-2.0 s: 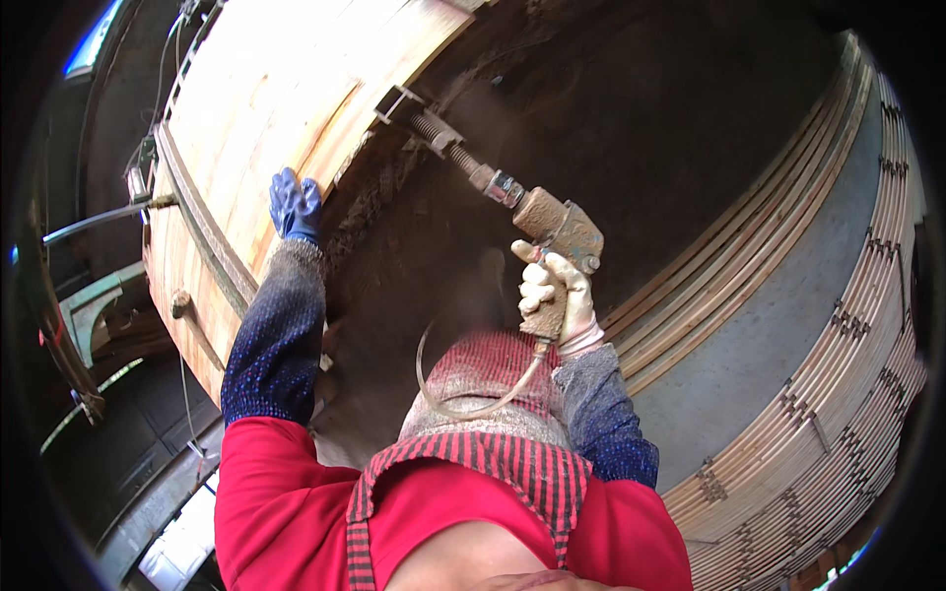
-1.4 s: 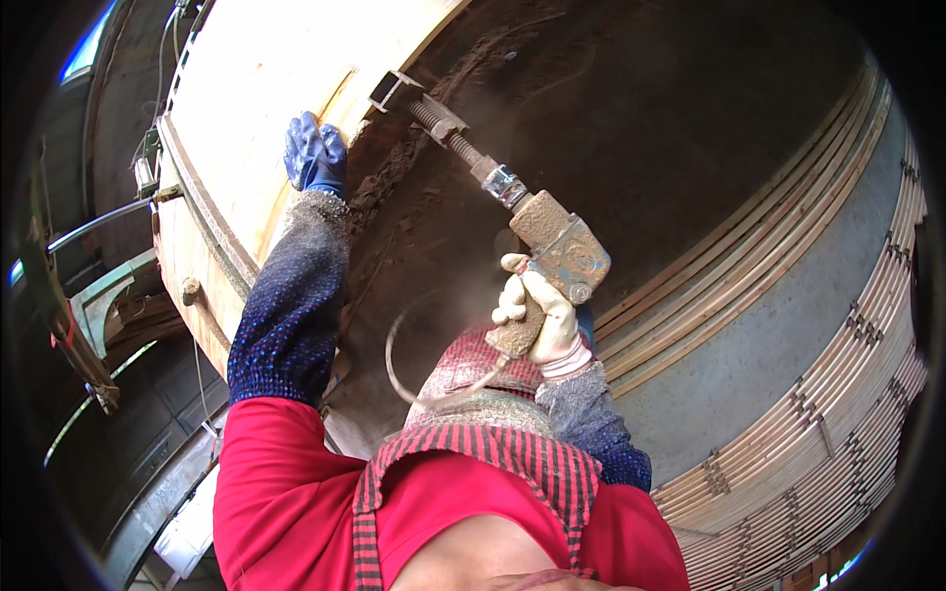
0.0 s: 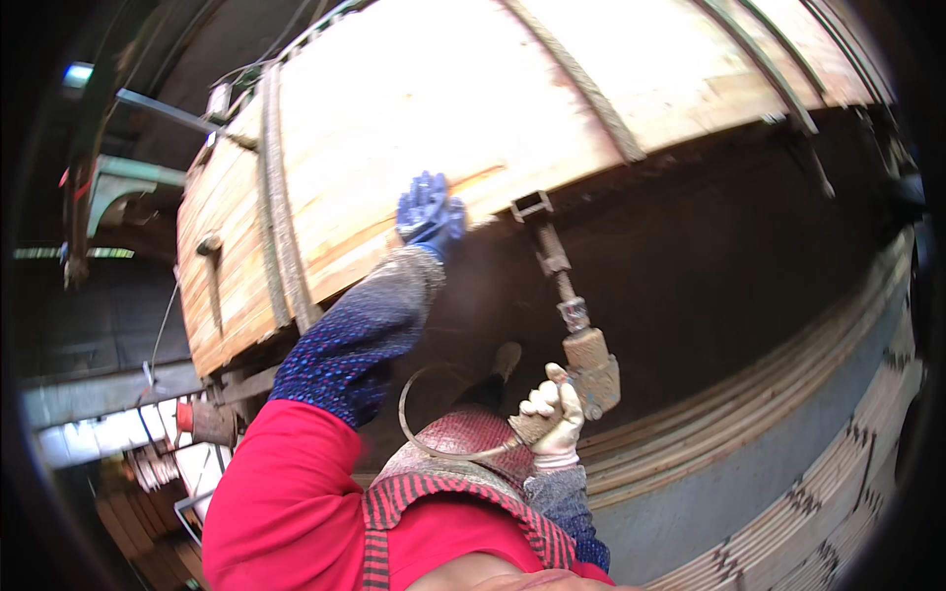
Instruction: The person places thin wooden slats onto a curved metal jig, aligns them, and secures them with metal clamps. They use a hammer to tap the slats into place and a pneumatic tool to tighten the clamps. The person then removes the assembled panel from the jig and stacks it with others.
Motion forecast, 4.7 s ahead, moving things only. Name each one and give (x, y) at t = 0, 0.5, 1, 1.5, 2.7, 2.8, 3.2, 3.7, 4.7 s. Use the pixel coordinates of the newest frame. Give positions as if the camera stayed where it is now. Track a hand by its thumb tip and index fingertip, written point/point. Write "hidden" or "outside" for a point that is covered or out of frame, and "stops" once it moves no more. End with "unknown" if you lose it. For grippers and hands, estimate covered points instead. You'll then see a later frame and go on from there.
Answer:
pneumatic impact wrench: (590, 372) (680, 423) (844, 247) (837, 235) (840, 235) (838, 235) (837, 239) (898, 267) (898, 206)
left hand: (456, 203)/(439, 176) (421, 196)/(412, 174) (733, 66)/(724, 48) (742, 61)/(735, 44) (778, 90)/(762, 69) (776, 90)/(762, 69) (765, 86)/(752, 66) (743, 83)/(738, 64) (821, 111)/(813, 86)
right hand: (571, 385)/(553, 369) (670, 426)/(655, 417) (839, 253)/(827, 245) (834, 240)/(824, 235) (835, 241)/(825, 232) (834, 240)/(823, 232) (837, 246)/(822, 238) (895, 266)/(888, 257) (898, 209)/(892, 205)

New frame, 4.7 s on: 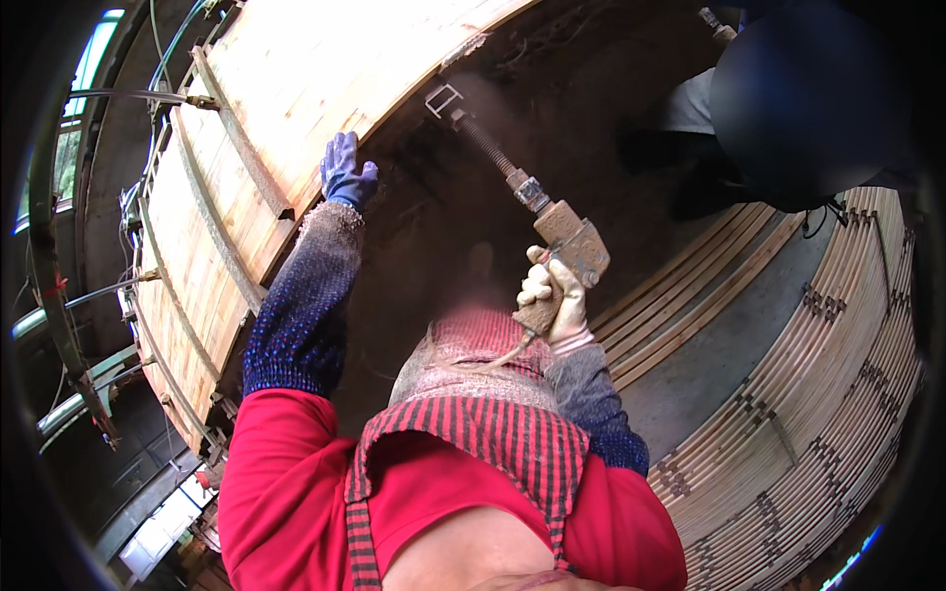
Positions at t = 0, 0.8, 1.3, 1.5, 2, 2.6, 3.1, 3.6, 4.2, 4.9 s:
pneumatic impact wrench: (572, 245) (571, 210) (565, 244) (559, 237) (543, 221) (533, 208) (537, 209) (537, 207) (646, 150) (597, 124)
right hand: (555, 262)/(537, 257) (558, 226)/(537, 222) (542, 260)/(526, 255) (543, 250)/(525, 246) (525, 235)/(508, 230) (517, 222)/(499, 216) (523, 220)/(505, 216) (518, 220)/(501, 214) (615, 153)/(600, 144) (572, 134)/(560, 131)

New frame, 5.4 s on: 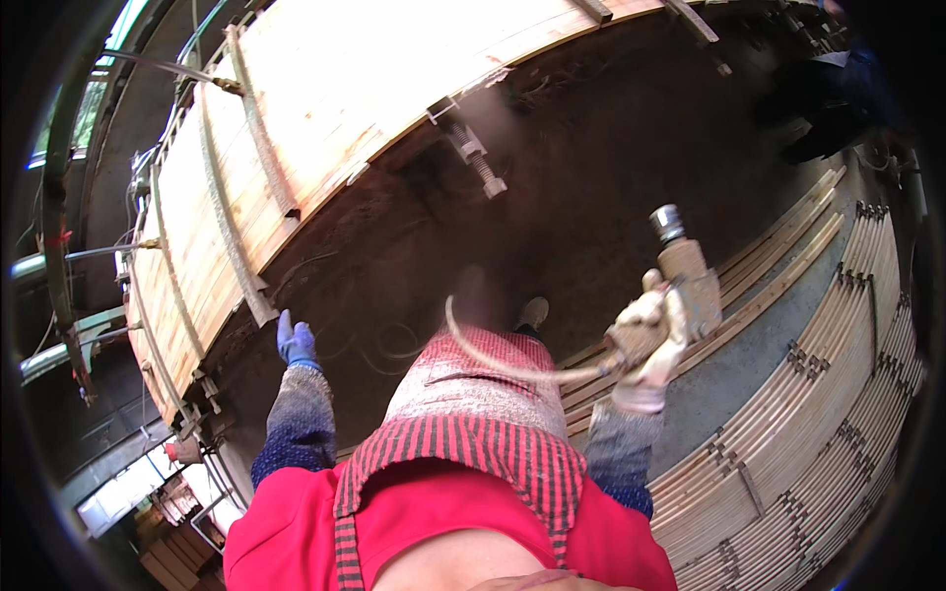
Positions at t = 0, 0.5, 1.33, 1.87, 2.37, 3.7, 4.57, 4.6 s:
pneumatic impact wrench: (689, 288) (498, 252) (596, 193) (589, 255) (369, 346) (281, 503) (206, 459) (208, 454)
wooden-handled hammer: hidden hidden hidden hidden hidden (143, 437) (149, 374) (149, 374)
left hand: (303, 321)/(290, 307) (331, 335)/(317, 316) (368, 357)/(358, 342) (400, 375)/(394, 362) (419, 468)/(415, 462) (282, 507)/(286, 502) (208, 465)/(213, 465) (210, 460)/(215, 460)
right hand: (672, 288)/(652, 273) (490, 267)/(479, 274) (569, 198)/(564, 210) (578, 240)/(565, 247) (358, 354)/(360, 359) (210, 477)/(217, 474) (167, 373)/(171, 367) (167, 375)/(171, 369)

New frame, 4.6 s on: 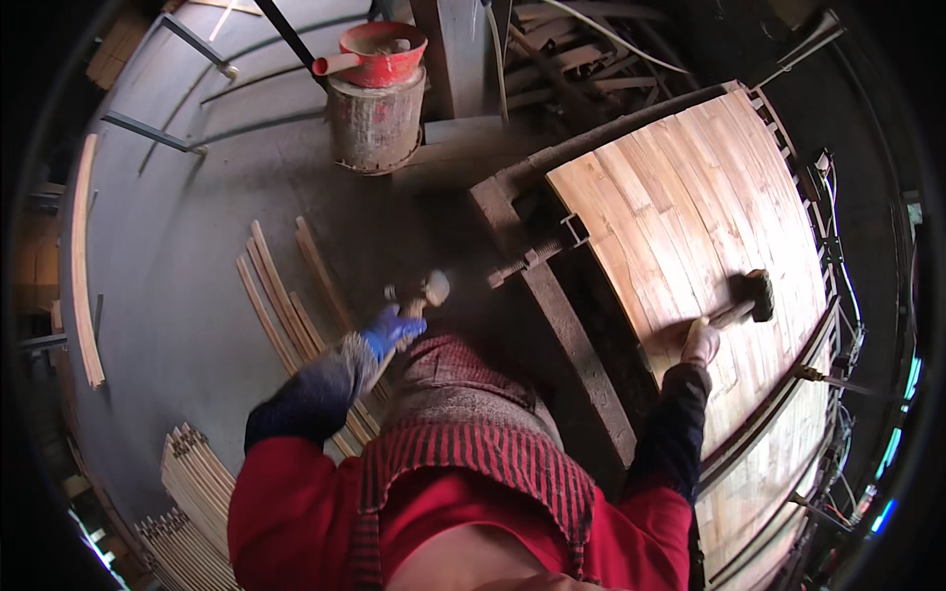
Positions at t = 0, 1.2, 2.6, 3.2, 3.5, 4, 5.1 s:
wooden-handled hammer: (749, 300) (883, 260) (824, 177) (781, 114) (780, 136) (736, 308) (760, 550)
left hand: (420, 323)/(415, 322) (364, 325)/(361, 321) (640, 240)/(656, 219) (644, 236)/(656, 218) (641, 239)/(654, 221) (635, 227)/(652, 215) (608, 253)/(618, 237)
right hand: (701, 311)/(702, 328) (815, 271)/(820, 275) (789, 200)/(789, 209) (775, 130)/(774, 139) (763, 168)/(763, 180) (636, 364)/(632, 371) (702, 530)/(693, 530)

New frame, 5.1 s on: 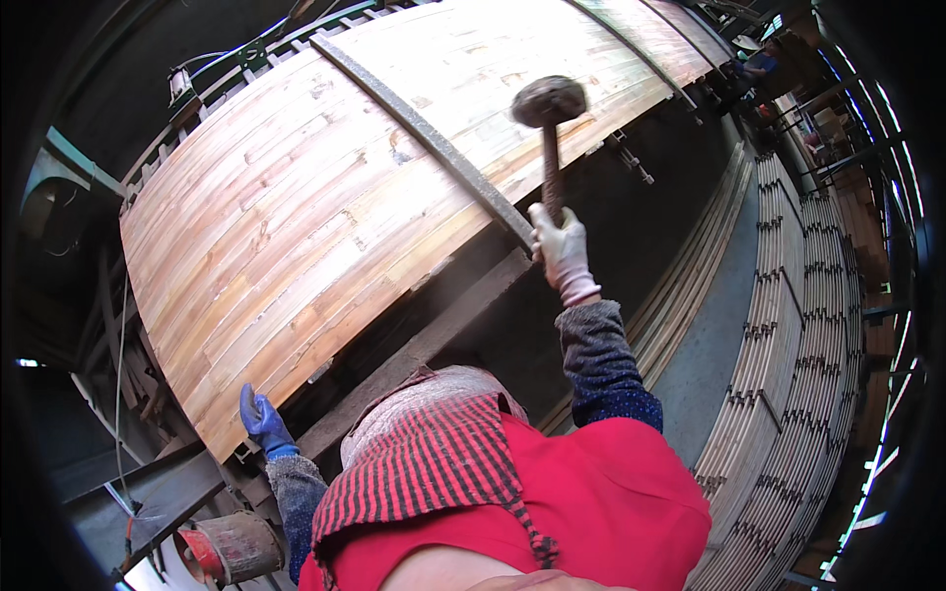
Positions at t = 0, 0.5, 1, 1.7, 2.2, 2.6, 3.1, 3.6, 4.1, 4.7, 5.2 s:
wooden-handled hammer: (550, 115) (537, 159) (537, 173) (671, 70) (556, 54) hidden hidden hidden hidden hidden hidden
metal screw clamp with square jaw: (266, 470) (266, 470) (266, 470) (266, 470) (266, 470) (266, 470) (266, 470) (266, 469) (258, 469) (252, 481) (252, 484)
left hand: (258, 396)/(245, 386) (272, 405)/(260, 395) (295, 386)/(280, 374) (358, 458)/(342, 453) (378, 398)/(363, 393) (329, 481)/(311, 479) (327, 530)/(318, 530) (318, 480)/(314, 487) (267, 475)/(267, 468) (264, 457)/(282, 438) (252, 450)/(271, 438)
right hand: (533, 208)/(537, 217) (530, 217)/(538, 228) (550, 233)/(550, 249) (653, 112)/(654, 118) (595, 143)/(598, 153) (325, 16)/(332, 22) unknown

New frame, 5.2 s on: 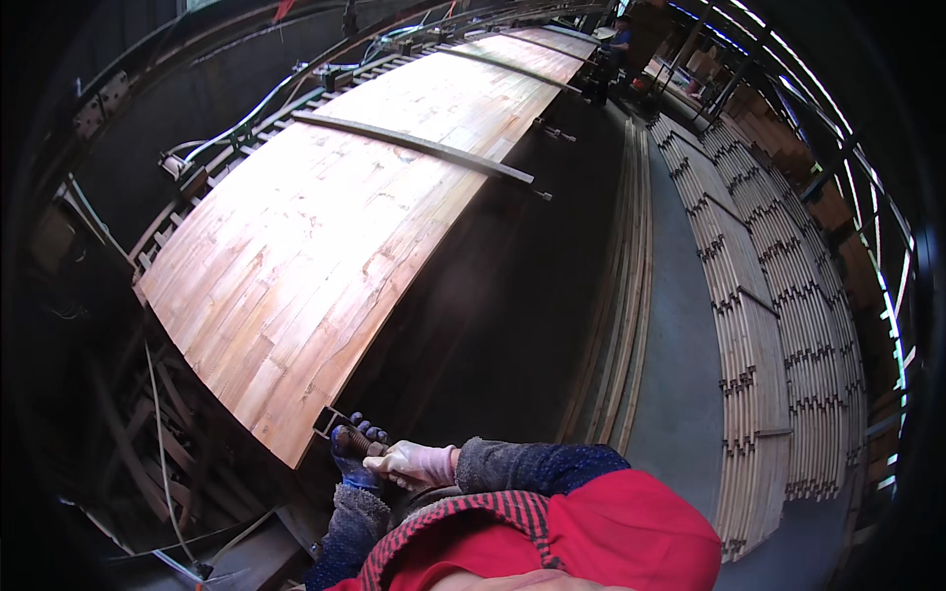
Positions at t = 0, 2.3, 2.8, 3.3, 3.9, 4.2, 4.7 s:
panel of wooden slats: (370, 192) (320, 239) (346, 203) (362, 223) (338, 246) (362, 240) (325, 263)
metal screw clamp with square jaw: (554, 131) (502, 152) (492, 150) (524, 172) (505, 189) (507, 193) hidden
long metal bar clamp: (510, 68) hidden (451, 58) (486, 70) (472, 99) (473, 99) (389, 90)
metal screw clamp with square jaw: (352, 439) (363, 453) (379, 469) (388, 490) (378, 471) (393, 473) (353, 501)
left hand: (335, 431)/(352, 417) (127, 235)/(129, 234) (143, 240)/(145, 240) (151, 242)/(145, 255) (151, 251)/(144, 259) (172, 260)/(165, 266) (171, 272)/(169, 276)
right hand: (364, 461)/(382, 472) (404, 462)/(392, 458) (404, 466)/(398, 469) (412, 478)/(402, 477) (393, 456)/(396, 472) (408, 458)/(412, 473) (410, 494)/(431, 516)

